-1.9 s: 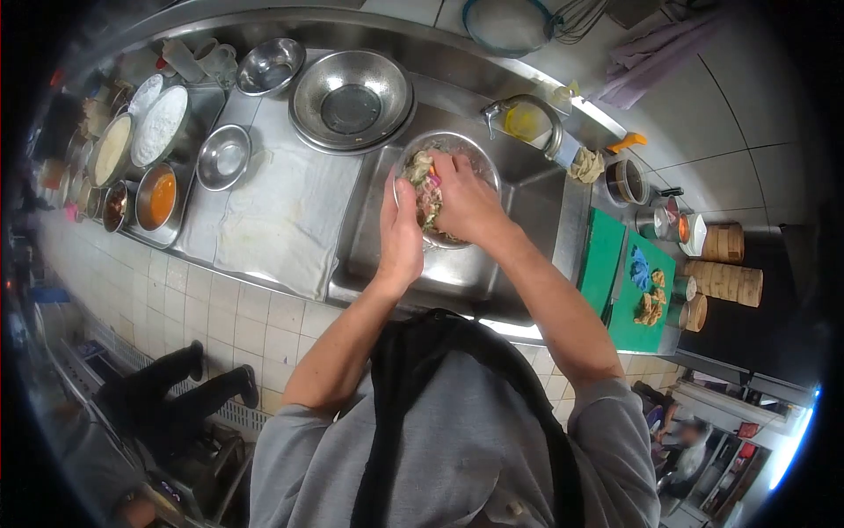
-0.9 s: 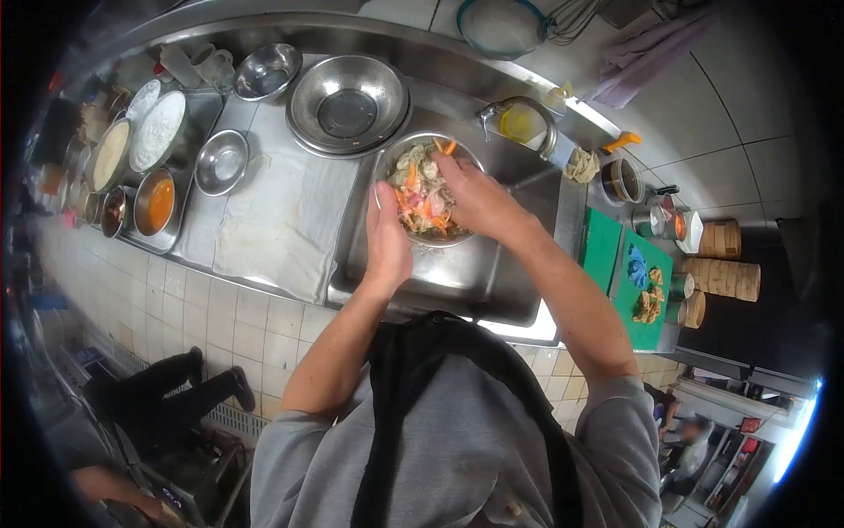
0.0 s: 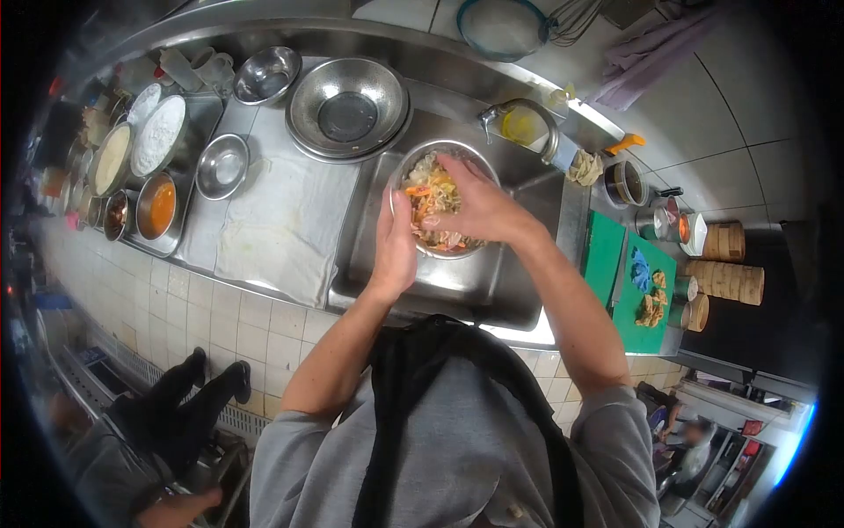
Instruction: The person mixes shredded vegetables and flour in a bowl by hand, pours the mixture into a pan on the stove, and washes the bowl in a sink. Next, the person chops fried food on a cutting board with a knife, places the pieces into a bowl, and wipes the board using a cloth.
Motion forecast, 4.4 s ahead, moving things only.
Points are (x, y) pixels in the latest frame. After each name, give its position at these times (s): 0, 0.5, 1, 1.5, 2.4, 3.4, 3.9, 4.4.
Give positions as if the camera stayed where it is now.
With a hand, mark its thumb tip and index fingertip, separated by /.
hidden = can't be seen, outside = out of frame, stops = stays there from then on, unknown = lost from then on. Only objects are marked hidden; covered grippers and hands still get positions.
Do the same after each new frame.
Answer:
steel mixing bowl: (446, 198) (441, 198) (442, 206) (444, 195) (443, 201) (443, 202) (431, 187) (433, 198)
left hand: (395, 187)/(415, 175) (394, 188)/(414, 178) (388, 189)/(412, 178) (395, 178)/(415, 170) (390, 184)/(414, 177) (395, 187)/(409, 170) (377, 178)/(397, 167) (380, 187)/(399, 175)
right hand: (433, 220)/(439, 156) (443, 206)/(440, 163) (424, 227)/(428, 170) (443, 205)/(437, 156) (436, 207)/(432, 163) (426, 221)/(425, 174) (452, 220)/(444, 153) (464, 190)/(444, 149)

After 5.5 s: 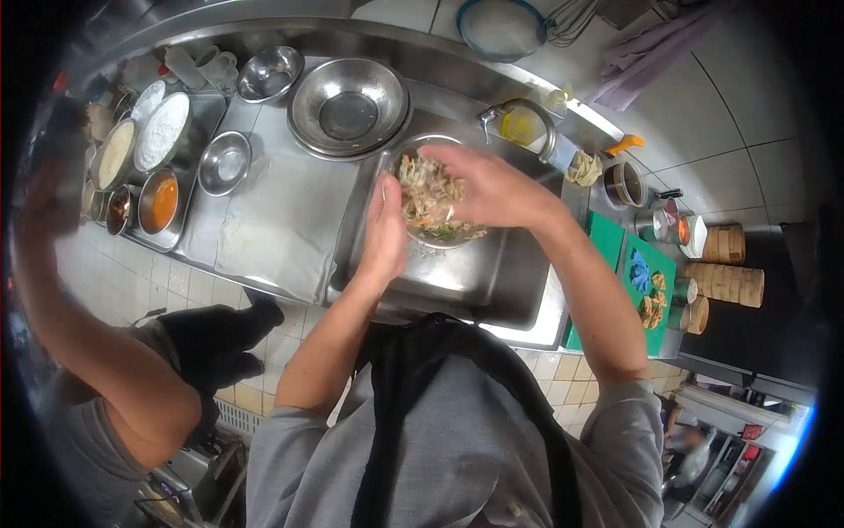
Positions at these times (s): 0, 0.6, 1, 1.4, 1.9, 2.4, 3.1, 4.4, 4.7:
steel mixing bowl: (437, 191) (440, 200) (437, 194) (445, 215) (430, 183) (429, 196) (438, 211) (433, 190) (438, 201)
shredded vegetable mixture: (433, 195) (434, 207) (433, 202) (438, 230) (430, 191) (430, 199) (429, 220) (426, 199) (420, 211)
left hand: (389, 174)/(409, 166) (391, 187)/(405, 172) (387, 180)/(402, 165) (390, 192)/(412, 184) (382, 172)/(400, 161) (383, 190)/(390, 174) (391, 187)/(399, 173) (382, 174)/(395, 161) (385, 183)/(400, 166)
right hand: (439, 213)/(425, 149) (443, 193)/(437, 164) (447, 213)/(439, 156) (422, 241)/(409, 203) (452, 216)/(436, 155) (456, 190)/(436, 155) (409, 231)/(408, 186) (446, 212)/(438, 154) (422, 233)/(416, 170)

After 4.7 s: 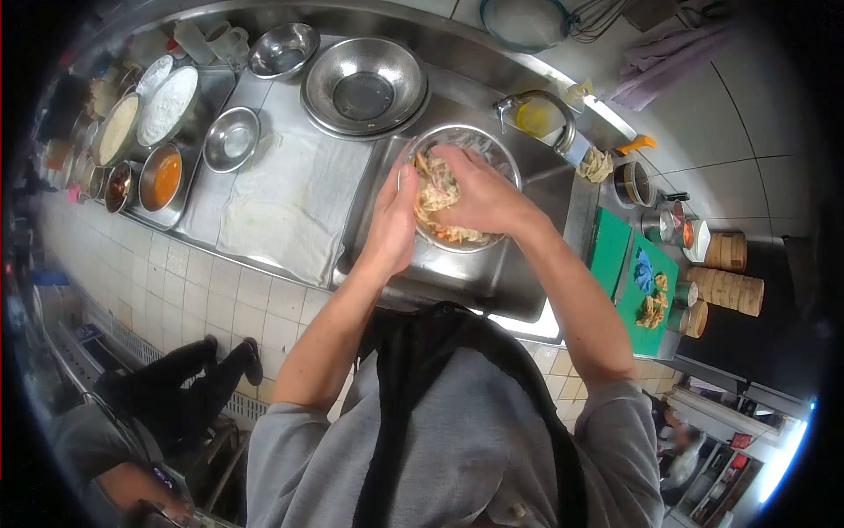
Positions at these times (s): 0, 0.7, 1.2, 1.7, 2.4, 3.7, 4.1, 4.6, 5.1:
steel mixing bowl: (459, 186) (449, 167) (460, 179) (455, 183) (464, 191) (390, 219) (361, 388) (291, 457) (225, 465)
shredded vegetable mixture: (439, 195) (442, 175) (457, 182) (452, 186) (457, 200) (383, 227) (363, 404) (299, 471) (225, 487)
left hand: (406, 163)/(420, 148) (401, 150)/(404, 132) (408, 161)/(426, 147) (407, 171)/(411, 147) (416, 166)/(434, 157) (344, 231)/(348, 207) (325, 415)/(330, 387) (275, 474)/(263, 450) (219, 480)/(214, 462)
right hand: (439, 218)/(436, 153) (464, 209)/(454, 141) (477, 173)/(472, 131) (461, 200)/(457, 159) (447, 193)/(445, 163) (419, 247)/(372, 196) (367, 391)/(324, 381) (302, 467)/(287, 469) (226, 482)/(215, 481)

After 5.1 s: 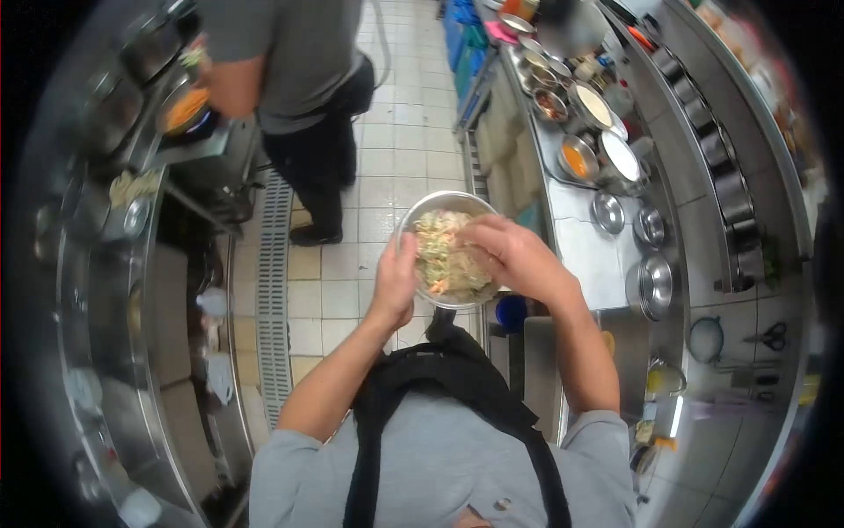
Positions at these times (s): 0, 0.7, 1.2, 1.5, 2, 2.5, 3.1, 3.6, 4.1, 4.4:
steel mixing bowl: (451, 249) (462, 108) (455, 41) (431, 20) (379, 11) outside outside (250, 16) (219, 31) (212, 39)
shredded vegetable mixture: (447, 252) (463, 108) (448, 22) (428, 9) outside outside outside (251, 9) (225, 39) (224, 41)
left hand: (412, 235)/(429, 230) (427, 91)/(435, 95) (436, 35)/(436, 34) (408, 15)/(412, 19) (358, 11)/(365, 15) outside outside (239, 19)/(240, 25) (206, 30)/(202, 43) (203, 38)/(196, 47)
right hand: (478, 258)/(466, 240) (446, 101)/(441, 95) (455, 22)/(447, 16) (447, 8)/(437, 2) outside outside outside (254, 3)/(244, 9) (215, 42)/(207, 46) (215, 52)/(208, 56)

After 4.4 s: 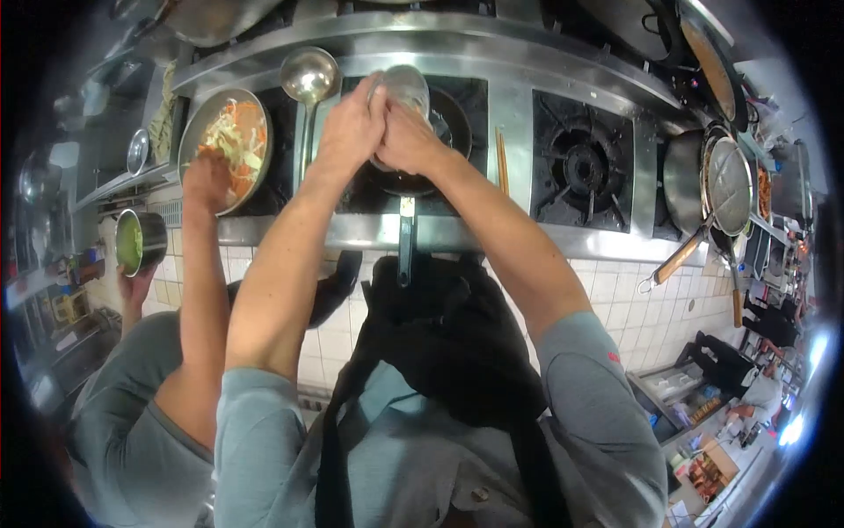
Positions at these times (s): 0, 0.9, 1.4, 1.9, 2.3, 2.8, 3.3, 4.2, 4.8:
steel mixing bowl: (400, 112) (407, 106) (373, 97) (370, 98) (374, 98) (357, 90) (325, 86) (382, 106) (308, 215)
shredded vegetable mixture: (402, 148) (430, 132) (403, 143) (412, 140) (403, 147) (402, 148) (397, 135) (406, 151) (406, 151)
left hand: (383, 87)/(377, 74) (398, 98)/(404, 70) (360, 92)/(359, 58) (349, 89)/(349, 53) (351, 84)/(350, 48) (334, 77)/(332, 48) (296, 78)/(291, 55) (372, 88)/(376, 61) (263, 249)/(258, 223)
right hand: (368, 136)/(369, 113) (391, 147)/(385, 137) (422, 154)/(401, 136) (417, 179)/(399, 171) (426, 136)/(403, 121) (425, 126)/(405, 106) (403, 160)/(383, 149) (410, 121)/(391, 103) (421, 153)/(408, 144)

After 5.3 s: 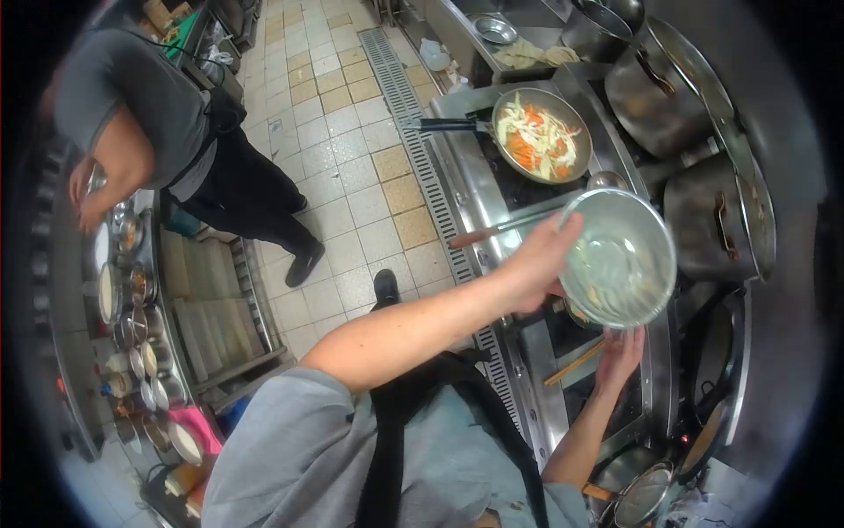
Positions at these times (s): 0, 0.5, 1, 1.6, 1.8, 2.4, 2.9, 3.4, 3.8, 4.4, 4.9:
steel mixing bowl: (616, 257) (609, 180) outside outside outside (214, 40) (162, 105) (135, 103) (136, 100) (146, 108) (151, 101)
left hand: (579, 210)/(589, 217) (575, 128)/(597, 149) outside outside/(294, 0) (258, 1)/(274, 7) (191, 51)/(202, 55) (150, 119)/(159, 124) (126, 115)/(127, 124) (122, 107)/(119, 108) (118, 121)/(125, 129) (119, 142)/(120, 138)
right hand: (630, 324)/(634, 310) (590, 261)/(582, 240) (559, 123)/(535, 105) (457, 21)/(440, 24) (411, 9)/(395, 10) outside (213, 29)/(210, 35) (156, 79)/(157, 83) (146, 93)/(149, 97) (151, 97)/(154, 100) (156, 91)/(159, 94)

